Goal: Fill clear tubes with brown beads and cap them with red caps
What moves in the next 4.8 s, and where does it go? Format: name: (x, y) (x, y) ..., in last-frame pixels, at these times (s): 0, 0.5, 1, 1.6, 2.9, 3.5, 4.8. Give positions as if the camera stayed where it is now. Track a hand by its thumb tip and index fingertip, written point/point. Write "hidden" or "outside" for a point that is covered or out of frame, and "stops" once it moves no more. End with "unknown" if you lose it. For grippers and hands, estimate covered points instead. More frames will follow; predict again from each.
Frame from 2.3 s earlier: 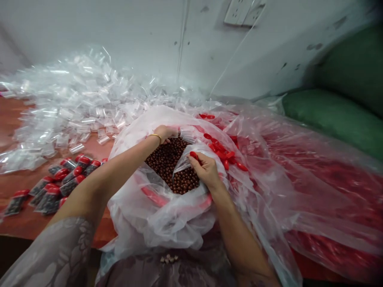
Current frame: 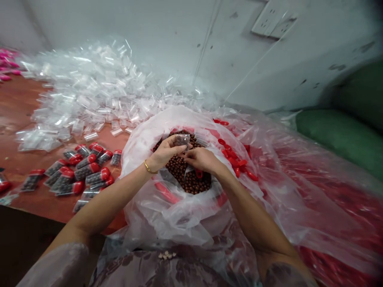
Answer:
clear plastic tube: (182, 140) (184, 149) (185, 152) (179, 140) (186, 150) stops
red cap: (198, 172) (205, 160) (210, 148) (198, 169) (202, 148) (195, 144) (194, 148)
left hand: (189, 147)/(186, 141) (194, 158)/(193, 149) (194, 160)/(194, 151) (188, 146)/(185, 138) (195, 160)/(194, 151) (195, 159)/(194, 151) (197, 160)/(189, 157)
right hand: (184, 158)/(185, 162) (191, 137)/(193, 142) (211, 127)/(207, 137) (186, 149)/(184, 152) (210, 133)/(206, 136) (198, 151)/(192, 147) (201, 156)/(195, 144)

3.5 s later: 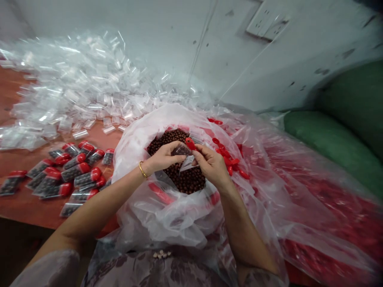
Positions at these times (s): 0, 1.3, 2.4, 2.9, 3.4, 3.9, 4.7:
clear plastic tube: (181, 151) (179, 152) (178, 152) (187, 167) (162, 168) (136, 169) hidden
red cap: (190, 143) (189, 148) (185, 149) (196, 167) (169, 165) (143, 162) hidden
left hand: (190, 159)/(189, 151) (193, 160)/(184, 156) (183, 160)/(179, 158) (187, 176)/(185, 173) (179, 202)/(180, 199) (143, 174)/(142, 171) (168, 147)/(171, 146)
right hand: (193, 151)/(187, 146) (196, 156)/(190, 143) (190, 159)/(185, 144) (216, 147)/(196, 147) (183, 167)/(165, 156) (197, 144)/(201, 139) (225, 160)/(229, 159)

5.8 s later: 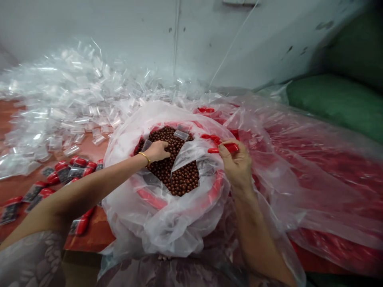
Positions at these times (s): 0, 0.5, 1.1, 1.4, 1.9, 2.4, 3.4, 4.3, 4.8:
clear plastic tube: (161, 155) (166, 150) (163, 146) (165, 149) (161, 152) (164, 152) (171, 159) (153, 164) hidden
red cap: (230, 148) (202, 144) (183, 147) (184, 149) (183, 148) (182, 148) (177, 156) (163, 160) hidden
left hand: (170, 156)/(170, 155) (173, 158)/(172, 149) (172, 154)/(171, 149) (172, 156)/(171, 151) (172, 161)/(170, 150) (173, 160)/(173, 150) (179, 169)/(176, 166) (163, 169)/(160, 169) (82, 163)/(78, 154)
right hand: (221, 146)/(221, 145) (197, 147)/(194, 147) (183, 146)/(183, 148) (184, 148)/(184, 149) (183, 149)/(184, 147) (183, 147)/(183, 149) (182, 151)/(175, 152) (209, 141)/(200, 138) (229, 146)/(229, 144)

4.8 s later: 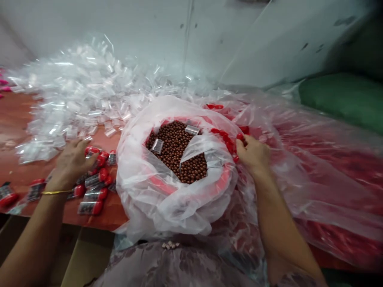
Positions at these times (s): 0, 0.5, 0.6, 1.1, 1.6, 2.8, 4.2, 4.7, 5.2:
clear plastic tube: (157, 146) (163, 145) (162, 147) (176, 137) (177, 143) (178, 147) (180, 157) (179, 158) hidden
red cap: (241, 139) (209, 137) (208, 137) (213, 136) (207, 135) (190, 144) (187, 156) (186, 157) hidden
left hand: (99, 150)/(95, 142) (164, 147)/(163, 146) (165, 149)/(158, 148) (179, 144)/(181, 138) (185, 153)/(181, 141) (187, 154)/(185, 151) (184, 163)/(179, 161) (183, 162)/(179, 160) (96, 164)/(100, 153)
right hand: (237, 140)/(237, 139) (206, 139)/(203, 140) (208, 139)/(205, 139) (211, 139)/(208, 137) (202, 137)/(204, 140) (183, 150)/(184, 148) (194, 128)/(178, 123) (195, 127)/(175, 121) (225, 138)/(225, 139)

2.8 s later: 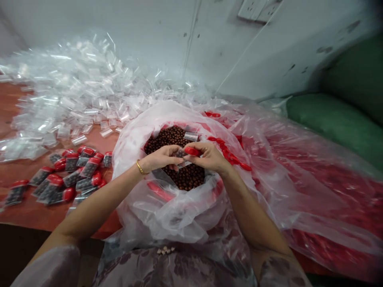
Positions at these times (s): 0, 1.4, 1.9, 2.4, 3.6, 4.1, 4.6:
clear plastic tube: (179, 153) (179, 163) (178, 164) hidden hidden hidden hidden
red cap: (191, 151) (187, 162) (186, 164) hidden hidden hidden hidden
clear plastic tube: (191, 136) (191, 136) (191, 136) (191, 136) (176, 146) (177, 147) (178, 150)
red cap: hidden hidden hidden (223, 144) (221, 144) (213, 139) (184, 138)
left hand: (188, 161)/(185, 158) (184, 170)/(179, 167) (182, 168)/(178, 166) (91, 166)/(95, 154) (176, 151)/(180, 151) (186, 156)/(182, 147) (187, 159)/(187, 150)
right hand: (184, 157)/(184, 154) (197, 135)/(179, 129) (198, 135)/(177, 127) (222, 146)/(222, 146) (216, 144)/(216, 144) (205, 137)/(209, 145) (188, 140)/(186, 142)

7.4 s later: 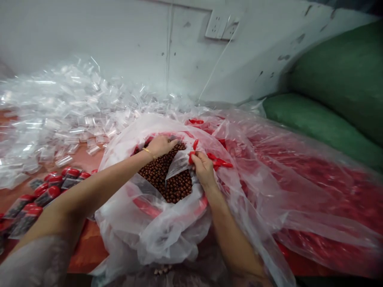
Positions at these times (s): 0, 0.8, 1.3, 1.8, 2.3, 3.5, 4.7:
clear plastic tube: hidden (169, 144) (167, 149) (164, 156) (164, 162) (161, 165) (160, 162)
red cap: (192, 157) (194, 158) (192, 158) (192, 156) (179, 155) (169, 163) (167, 160)
left hand: (178, 140)/(171, 150) (174, 142)/(169, 148) (159, 160)/(159, 164) (170, 162)/(168, 157) (172, 171)/(172, 162) (173, 171)/(167, 169) (172, 167)/(167, 167)
right hand: (193, 154)/(191, 159) (193, 156)/(190, 161) (193, 156)/(190, 161) (192, 156)/(190, 157) (181, 156)/(181, 153) (177, 169)/(167, 161) (173, 172)/(169, 155)

